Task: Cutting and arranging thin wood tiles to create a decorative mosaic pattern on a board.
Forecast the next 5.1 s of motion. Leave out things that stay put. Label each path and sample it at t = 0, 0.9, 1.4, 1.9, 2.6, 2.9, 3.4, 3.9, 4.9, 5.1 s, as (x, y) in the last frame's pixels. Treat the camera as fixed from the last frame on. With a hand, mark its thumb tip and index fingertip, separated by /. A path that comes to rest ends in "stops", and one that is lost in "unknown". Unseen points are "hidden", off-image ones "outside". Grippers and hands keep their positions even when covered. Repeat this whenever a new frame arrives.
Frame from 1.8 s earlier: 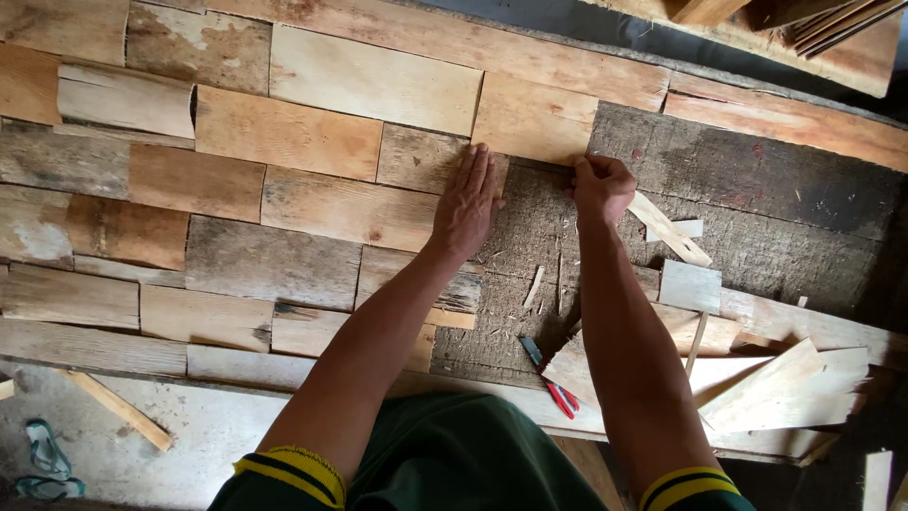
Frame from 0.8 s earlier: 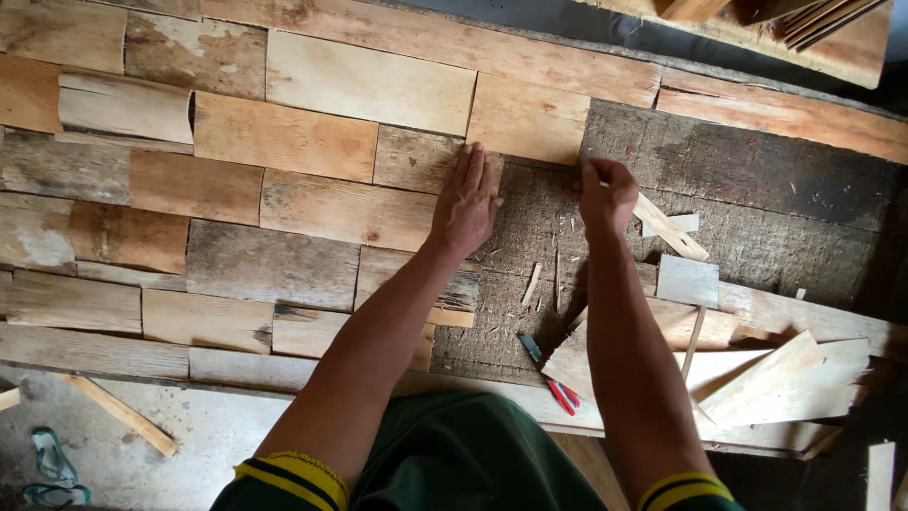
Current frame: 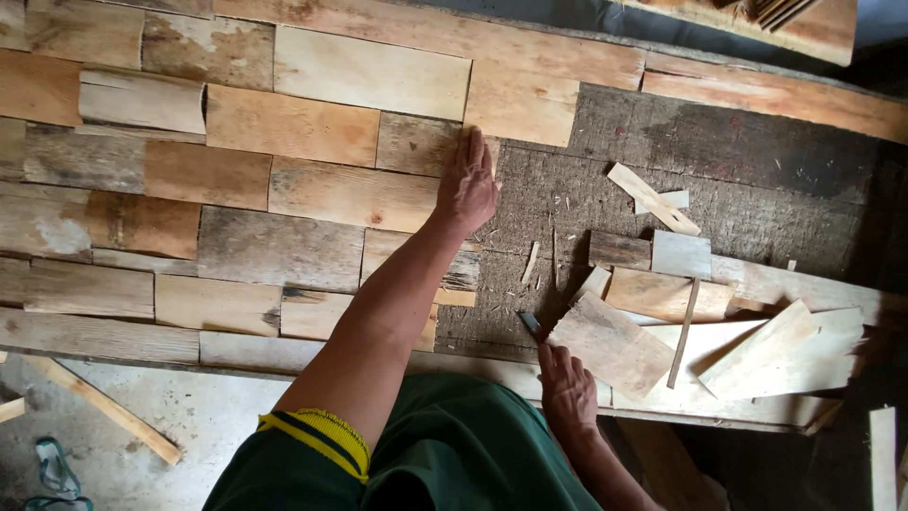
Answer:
red utility knife: (538, 335) (550, 198) (493, 115) (492, 115) (489, 115) (492, 115) (505, 117) (526, 118) (563, 119) (565, 120)
left hand: (486, 164)/(483, 128) (473, 172)/(479, 139) (467, 166)/(474, 128) (472, 170)/(473, 128) (475, 165)/(475, 127) (483, 169)/(471, 130) (486, 168)/(468, 132) (495, 172)/(471, 131) stops
right hand: (540, 376)/(545, 344) (569, 204)/(555, 198) (536, 125)/(515, 120) (531, 125)/(512, 119) (529, 129)/(509, 117) (531, 133)/(509, 119) (546, 137)/(522, 123) (561, 134)/(536, 127) (592, 137)/(564, 128) (599, 137)/(572, 130)

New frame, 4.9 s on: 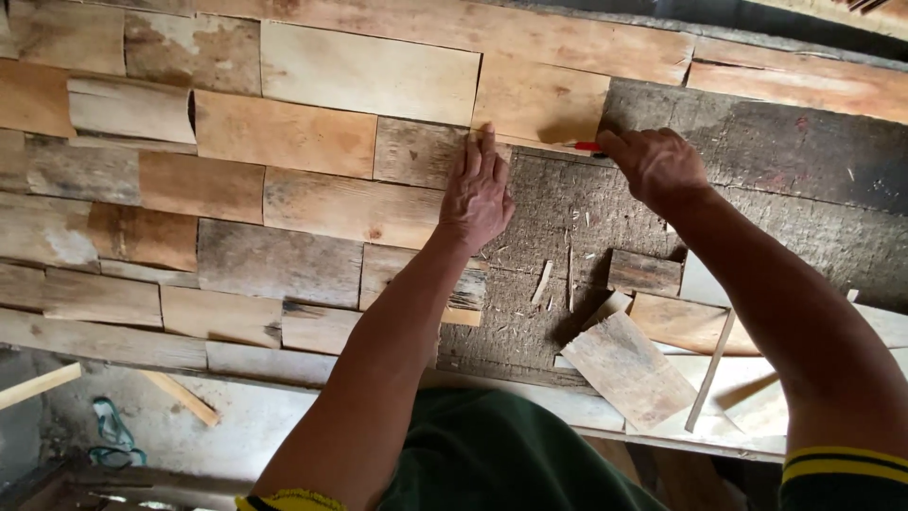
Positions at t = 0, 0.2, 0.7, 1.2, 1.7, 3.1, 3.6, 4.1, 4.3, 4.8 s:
red utility knife: (587, 146) (589, 147) (595, 143) (633, 149) (622, 198) (600, 237) (525, 192) (522, 195) (556, 189) (612, 149)
left hand: (507, 193)/(490, 149) (507, 192)/(489, 148) (503, 188)/(488, 145) (509, 192)/(489, 148) (502, 190)/(488, 142) (445, 168)/(451, 141) (400, 189)/(383, 161) (402, 190)/(381, 160) (402, 190)/(381, 161) (450, 171)/(431, 141)
right hand: (627, 154)/(595, 141) (635, 153)/(605, 143) (634, 173)/(609, 143) (662, 157)/(653, 143) (615, 200)/(626, 203) (593, 255)/(602, 238) (507, 200)/(514, 185) (508, 202)/(513, 192) (530, 191)/(535, 176) (587, 155)/(604, 139)

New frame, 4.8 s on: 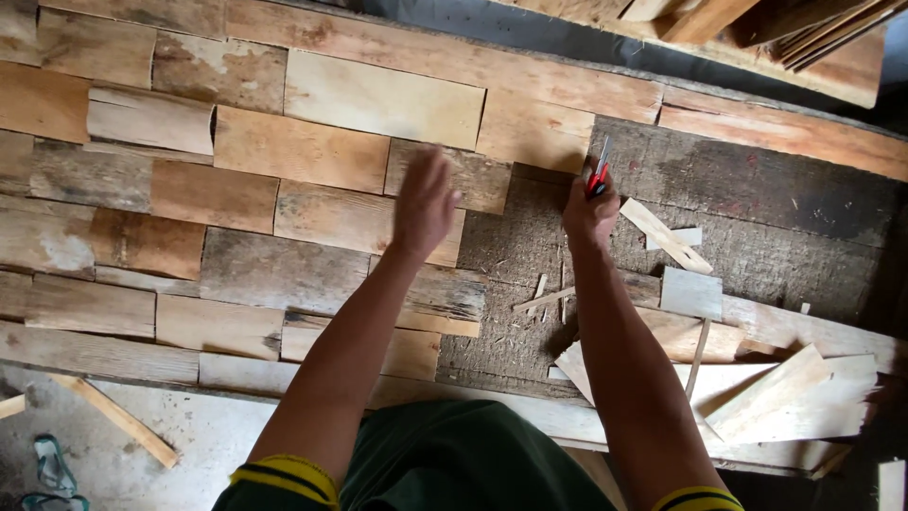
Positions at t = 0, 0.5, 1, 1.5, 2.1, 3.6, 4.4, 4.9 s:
red utility knife: (599, 173) (591, 170) (583, 171) (594, 178) (577, 386) (771, 467) (695, 407) (743, 347)
short light tan wood tile: (535, 132) (536, 128) (535, 127) (538, 130) (561, 151) stops
pale yellow rectangular wood tile: (769, 392) (769, 392) (769, 392) (769, 392) (769, 392) (806, 438) (568, 363) (640, 298)
thin tan wood offcut strip: (546, 298) (546, 298) (546, 298) (546, 298) (600, 324) (585, 358) stops
left hand: (461, 187)/(446, 158) (490, 186)/(483, 145) (489, 185)/(481, 147) (490, 187)/(479, 148) (546, 286)/(553, 245) (496, 407)/(495, 379) (494, 325)/(490, 297) (552, 254)/(547, 235)
right hand: (578, 178)/(591, 165) (576, 176)/(579, 157) (571, 179)/(583, 155) (578, 188)/(592, 162) (561, 385)/(567, 383) (726, 433)/(786, 476) (652, 394)/(674, 373) (708, 329)/(699, 324)

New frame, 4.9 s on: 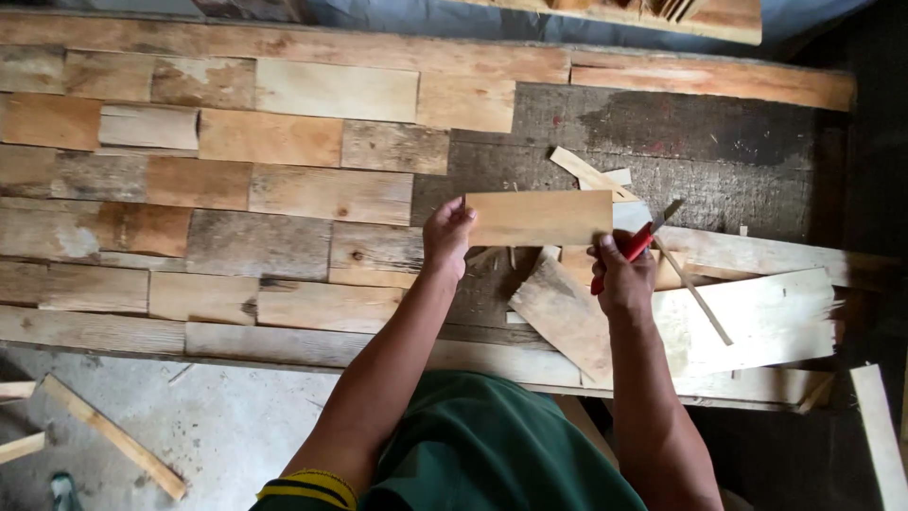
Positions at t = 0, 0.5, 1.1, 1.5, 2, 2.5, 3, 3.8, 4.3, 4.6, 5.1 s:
red utility knife: (638, 244) (807, 287) (745, 382) (687, 410) (696, 392) (749, 398) (701, 338) (556, 227) (624, 161) (628, 160) (614, 156)
pale yellow rectangular wood tile: (539, 219) (751, 192) (718, 288) (664, 329) (667, 309) (711, 313) (687, 294) stops
orange wood tile with dark smudge: (661, 270) (661, 270) (661, 270) (661, 270) (594, 270) (560, 250) (518, 226) (476, 153) (543, 144) (550, 139) (539, 132)
thin tan wood offcut strip: (484, 255) (539, 225) (514, 244) (493, 293) stops
left hand: (473, 209)/(468, 196) (531, 246)/(520, 224) (534, 274)/(514, 259) (534, 284)/(533, 283) (544, 264)/(542, 262) (494, 235)/(493, 228) (455, 236)/(456, 227) (417, 173)/(417, 162) (479, 143)/(478, 138) (463, 140)/(472, 126) (464, 161)/(474, 143)
right hand: (603, 234)/(599, 235) (783, 261)/(787, 264) (725, 358)/(736, 361) (673, 388)/(674, 390) (682, 368)/(682, 370) (731, 377)/(736, 379) (697, 333)/(702, 321) (559, 221)/(558, 217) (592, 164)/(597, 155) (595, 159)/(598, 154) (585, 157)/(594, 153)

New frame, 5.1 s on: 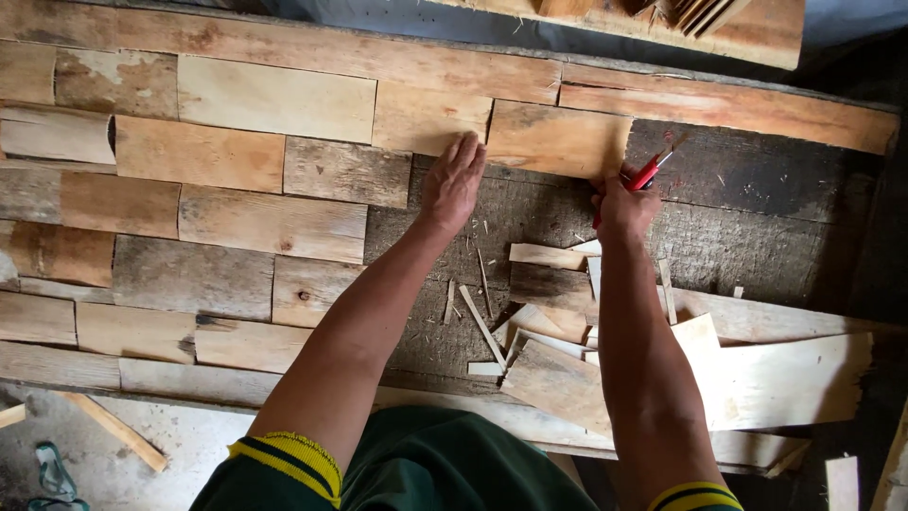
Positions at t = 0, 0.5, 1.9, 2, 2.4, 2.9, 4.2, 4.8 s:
red utility knife: (647, 173) (637, 165) (633, 160) (633, 161) (635, 163) (670, 186) (652, 440) (659, 421)
wide gray-brown stained wood tile: (559, 385) (559, 385) (559, 385) (559, 385) (559, 385) (559, 385) (559, 385) (577, 374)
left hand: (465, 163)/(478, 141) (463, 163)/(483, 141) (464, 154)/(472, 154) (462, 162)/(474, 155) (471, 164)/(480, 150) (485, 157)/(489, 159) (501, 343)/(489, 300) (515, 365)/(515, 341)
right hand: (611, 170)/(624, 164) (610, 169)/(622, 162) (608, 168)/(618, 164) (607, 168)/(618, 164) (607, 171)/(618, 166) (640, 175)/(648, 168) (627, 422)/(638, 412) (638, 412)/(649, 405)

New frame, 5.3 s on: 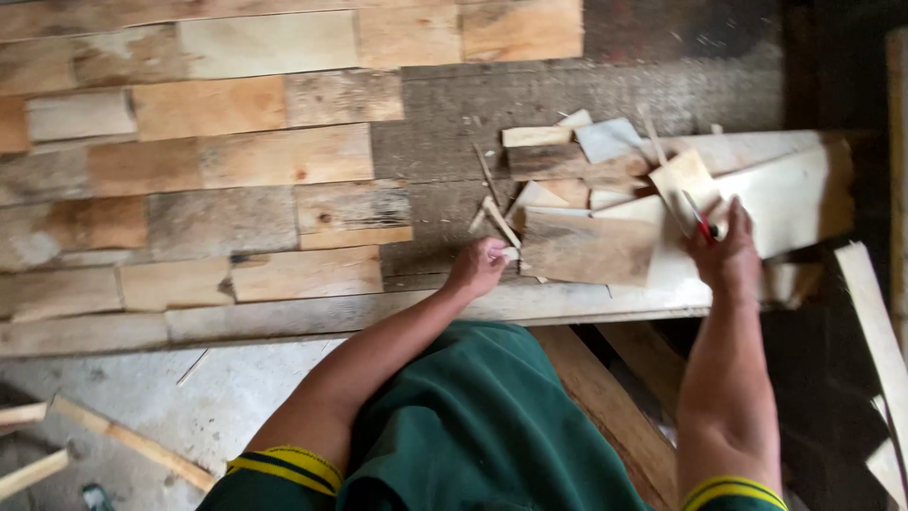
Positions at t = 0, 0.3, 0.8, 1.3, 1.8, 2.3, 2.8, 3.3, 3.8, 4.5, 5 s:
red utility knife: (704, 227) (742, 224) (570, 187) (572, 112) (567, 93) (555, 76) (552, 78) (539, 78) (543, 84) stops
pale yellow rectangular wood tile: (688, 192) (722, 189) (538, 169) (478, 119) (486, 103) (480, 92) stops
left hand: (506, 256)/(502, 246) (496, 249)/(489, 240) (488, 169)/(483, 150) (407, 127)/(401, 113) (395, 120)/(395, 98) (401, 128)/(408, 109) (399, 125)/(412, 105) (394, 134)/(411, 110) (392, 132)/(412, 110) (399, 109)/(410, 104) (403, 126)/(415, 113)
right hand: (689, 235)/(745, 200) (734, 238)/(749, 229) (573, 202)/(586, 152) (545, 120)/(553, 105) (537, 110)/(546, 97) (529, 88)/(535, 81) (529, 92)/(532, 84) (525, 98)/(532, 95) (526, 95)/(531, 93) (530, 101)/(531, 94) (529, 91)/(532, 88)

